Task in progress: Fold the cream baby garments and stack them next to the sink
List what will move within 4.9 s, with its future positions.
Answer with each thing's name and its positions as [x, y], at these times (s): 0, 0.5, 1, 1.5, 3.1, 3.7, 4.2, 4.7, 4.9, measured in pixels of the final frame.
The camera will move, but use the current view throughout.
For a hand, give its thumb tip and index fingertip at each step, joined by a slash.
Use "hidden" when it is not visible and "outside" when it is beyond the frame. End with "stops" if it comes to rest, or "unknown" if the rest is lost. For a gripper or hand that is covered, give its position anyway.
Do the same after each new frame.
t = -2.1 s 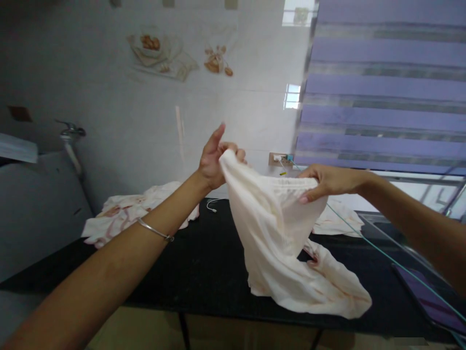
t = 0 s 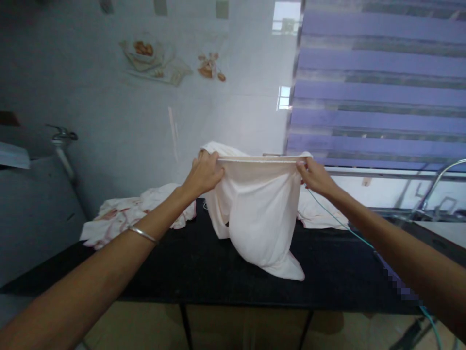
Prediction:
cream baby pants: [258, 209] [270, 240] [266, 262] [300, 273] [285, 258] [288, 262] [288, 269] stops
left hand: [226, 170]/[223, 162] [250, 227]/[245, 231] [331, 337]/[331, 317] [300, 258]/[302, 248] unknown
right hand: [289, 172]/[290, 163] [280, 185]/[284, 190] [291, 227]/[291, 222] [328, 240]/[331, 237] [318, 247]/[320, 240] [323, 249]/[321, 238] [323, 250]/[320, 239] unknown

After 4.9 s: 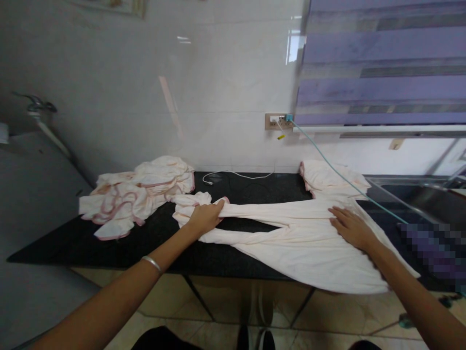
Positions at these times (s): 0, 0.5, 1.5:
left hand: [221, 217]/[223, 207] [200, 214]/[202, 211] [209, 247]/[211, 235]

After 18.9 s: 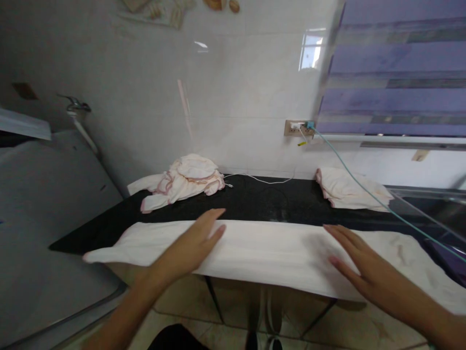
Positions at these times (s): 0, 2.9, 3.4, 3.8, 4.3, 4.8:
cream baby pants: [269, 253] [276, 252] [261, 250] [248, 251] [245, 250] [241, 251]
left hand: [221, 228]/[223, 210] [293, 251]/[289, 233] [325, 264]/[321, 243] unknown
right hand: [336, 262]/[327, 230] [458, 216]/[461, 226] [348, 213]/[348, 213] [278, 219]/[280, 201] [268, 242]/[263, 226] [278, 251]/[275, 226]

